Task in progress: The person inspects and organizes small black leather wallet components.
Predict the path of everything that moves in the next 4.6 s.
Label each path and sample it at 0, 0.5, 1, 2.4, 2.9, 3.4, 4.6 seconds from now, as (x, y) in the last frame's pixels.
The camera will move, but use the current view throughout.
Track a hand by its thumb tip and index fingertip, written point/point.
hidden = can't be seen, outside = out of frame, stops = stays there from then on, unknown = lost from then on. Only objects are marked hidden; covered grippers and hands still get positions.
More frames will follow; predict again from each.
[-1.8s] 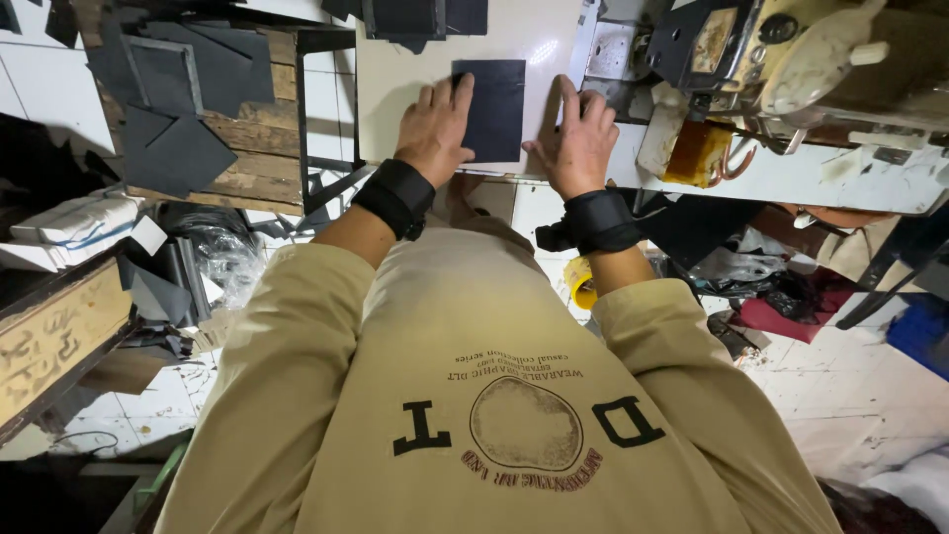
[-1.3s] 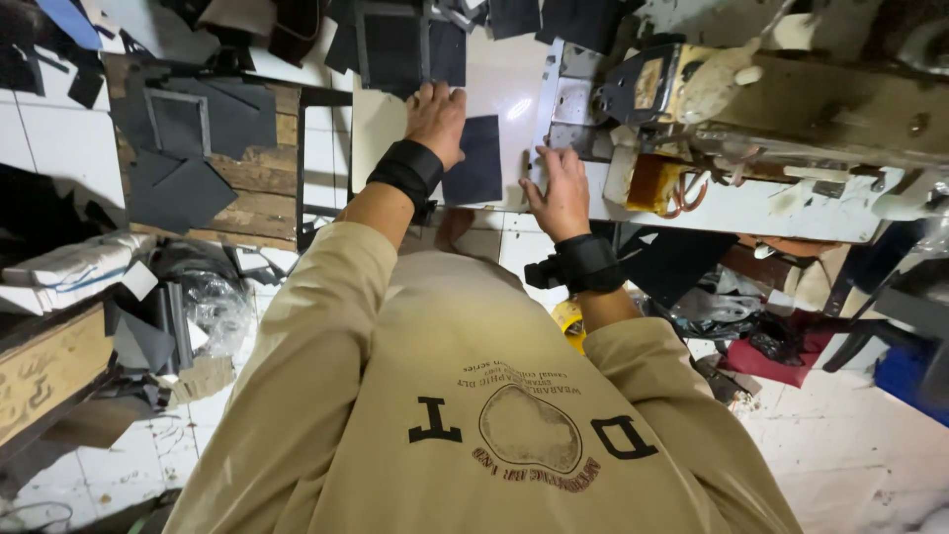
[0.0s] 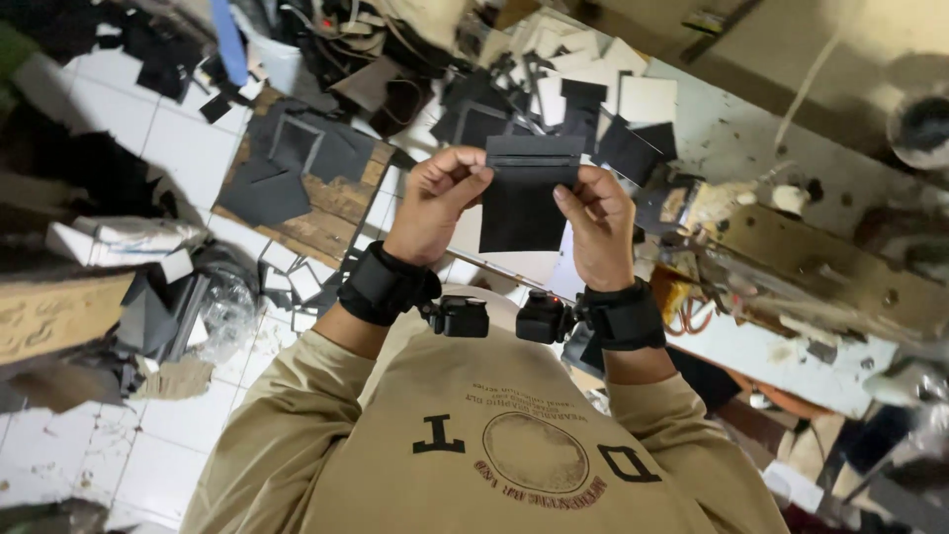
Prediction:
black leather card-slot assembly: (528, 193) (456, 209) (405, 261) (418, 252) (425, 252) (423, 260) (410, 256)
left hand: (486, 177)/(486, 165) (426, 212)/(402, 168) (380, 272)/(349, 250) (354, 280)/(347, 260) (361, 273)/(354, 262) (368, 276)/(359, 274) (360, 274)/(357, 263)
right hand: (558, 193)/(567, 174) (491, 193)/(491, 176) (439, 227)/(444, 219) (456, 209)/(456, 201) (459, 215)/(456, 202) (450, 223)/(450, 214) (434, 227)/(425, 217)

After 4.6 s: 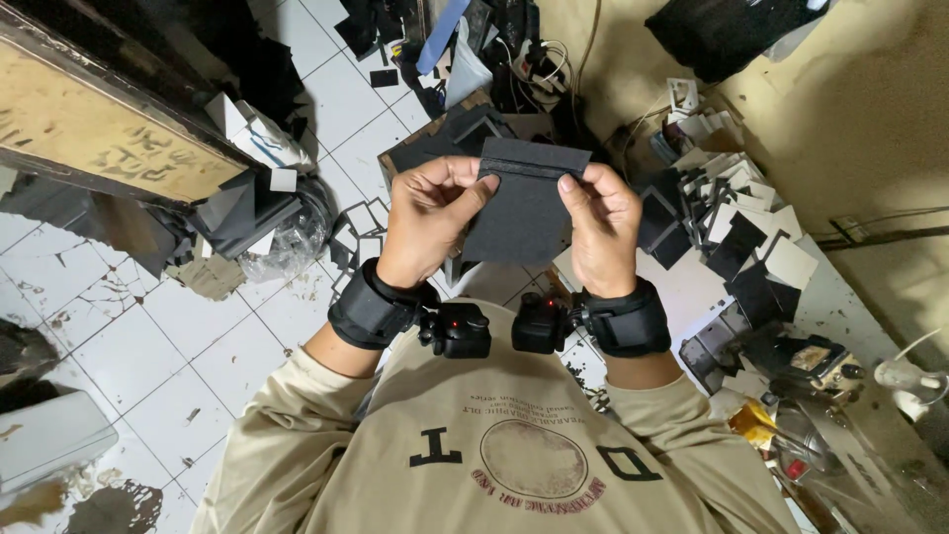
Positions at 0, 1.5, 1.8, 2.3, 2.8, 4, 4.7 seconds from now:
black leather card-slot assembly: (526, 200) (510, 201) (512, 201) (517, 202) (513, 202) (514, 220) (502, 205)
left hand: (490, 185)/(494, 176) (487, 197)/(478, 185) (486, 199)/(479, 191) (489, 198)/(486, 186) (507, 227)/(514, 201) (502, 197)/(498, 206) (492, 248)/(496, 202)
right hand: (564, 183)/(562, 172) (547, 191)/(543, 184) (548, 191)/(542, 181) (550, 191)/(546, 176) (550, 191)/(547, 175) (569, 200)/(565, 189) (526, 231)/(532, 188)

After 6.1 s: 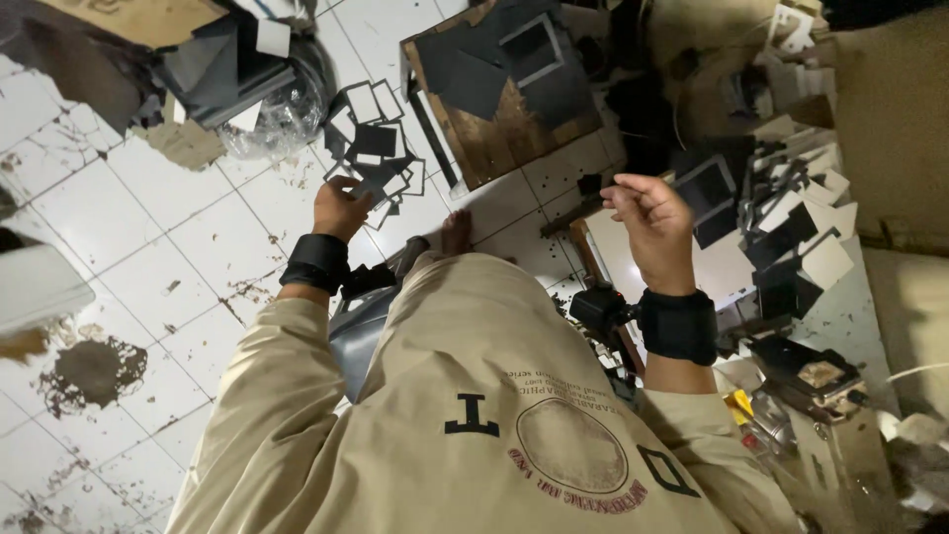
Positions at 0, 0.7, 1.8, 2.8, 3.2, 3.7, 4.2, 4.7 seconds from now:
T-shaped black leather piece: (781, 237) (781, 237) (771, 177) (684, 209) stops
rectangular black leather panel: (531, 52) (531, 52) (531, 52) (531, 52) (531, 52) (531, 52) outside outside
left hand: (370, 195)/(357, 187) (591, 103)/(594, 87) (837, 151)/(894, 128) (641, 78)/(648, 61) (500, 17)/outside outside outside outside
right hand: (617, 194)/(616, 178) (716, 217)/(714, 209) (758, 285)/(755, 283) (721, 231)/(720, 227) (716, 200)/(714, 197) (712, 194)/(711, 194) (705, 220)/(704, 220) (724, 229)/(727, 228)

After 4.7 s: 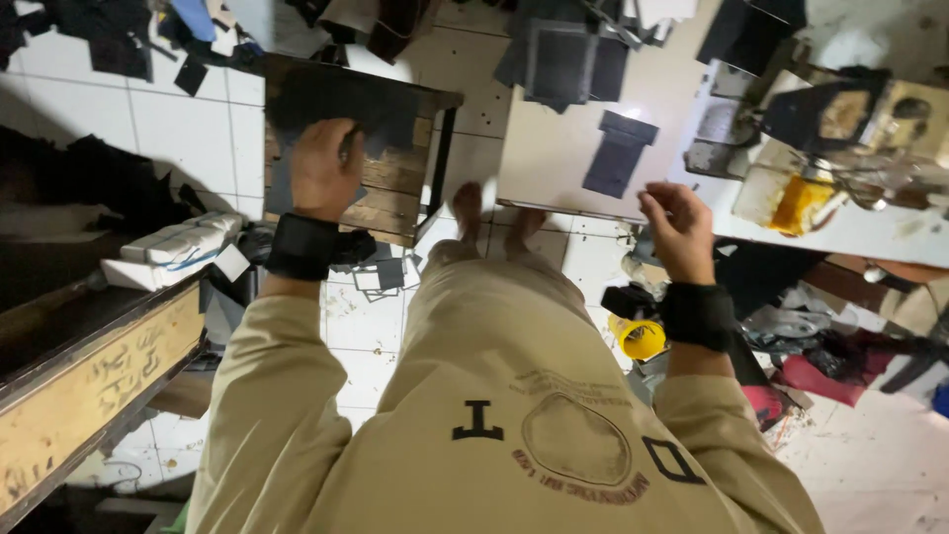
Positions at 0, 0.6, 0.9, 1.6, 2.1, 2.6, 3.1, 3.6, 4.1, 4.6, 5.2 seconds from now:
rectangular black leather panel: (344, 144) (601, 202) (608, 187) (617, 172) (619, 174) (612, 178) stops
left hand: (355, 136)/(348, 126) (634, 189)/(642, 176) (630, 169)/(623, 149) (625, 136)/(608, 147) (624, 136)/(608, 149) (619, 138)/(603, 150) (615, 142)/(599, 152) stops
right hand: (645, 199)/(647, 189) (651, 200)/(653, 193) (657, 182)/(659, 185) (668, 163)/(677, 155) (666, 162)/(670, 154) (663, 164)/(667, 157) (657, 167)/(661, 158) stops

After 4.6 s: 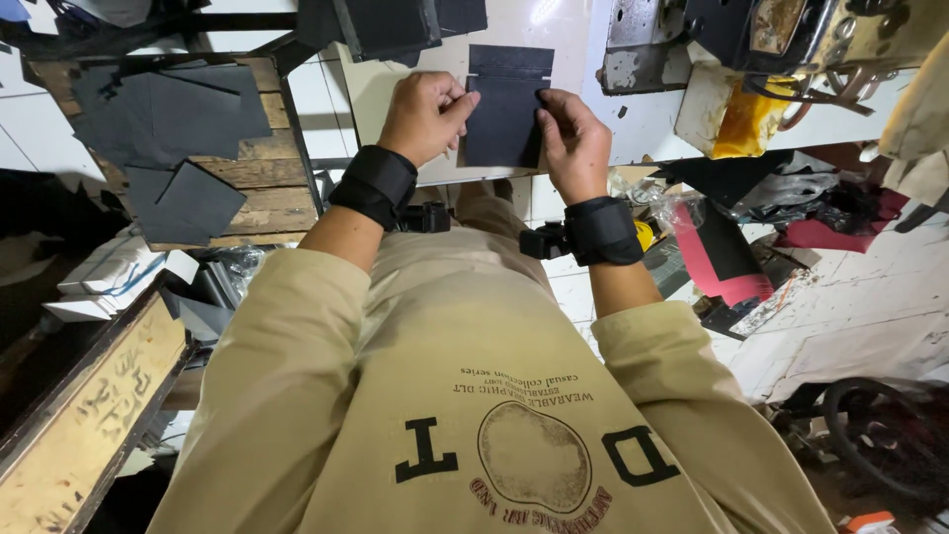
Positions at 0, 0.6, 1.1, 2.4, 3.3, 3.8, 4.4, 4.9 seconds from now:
left hand: (476, 97)/(462, 113) (476, 100)/(462, 117) (478, 93)/(467, 114) (477, 91)/(464, 115) (454, 126)/(441, 118) (472, 145)/(475, 85) stops
right hand: (542, 112)/(545, 95) (542, 112)/(544, 93) (542, 114)/(543, 93) (540, 117)/(542, 89) (540, 133)/(539, 109) (535, 141)/(531, 112) (543, 143)/(539, 95) (540, 141)/(538, 97)

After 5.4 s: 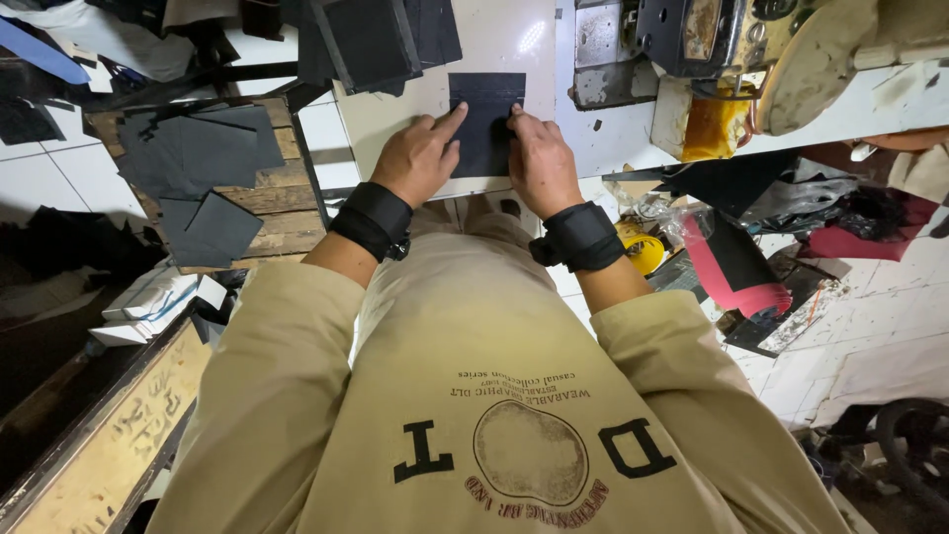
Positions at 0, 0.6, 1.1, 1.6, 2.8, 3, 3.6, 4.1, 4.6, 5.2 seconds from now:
T-shaped black leather piece: (486, 110) (486, 110) (486, 110) (486, 110) (355, 179) (254, 246) (171, 345) (148, 385) (154, 394) (179, 366)
rectangular black leather panel: (483, 138) (481, 138) (482, 134) (481, 127) (396, 225) (316, 281) (242, 362) (229, 396) (235, 404) (252, 381)
left hand: (455, 146)/(463, 102) (466, 161)/(461, 104) (465, 168)/(460, 97) (468, 121)/(472, 39) (349, 225)/(299, 184) (234, 294)/(177, 275) (156, 385)/(106, 388) (137, 412)/(58, 422) (151, 413)/(69, 428) (154, 383)/(112, 388)
right hand: (520, 148)/(512, 109) (506, 157)/(506, 115) (485, 162)/(528, 93) (525, 153)/(549, 108) (440, 151)/(444, 139) (355, 207)/(356, 198) (280, 263)/(265, 251) (257, 284)/(224, 277) (250, 291)/(215, 291) (263, 270)/(233, 272)

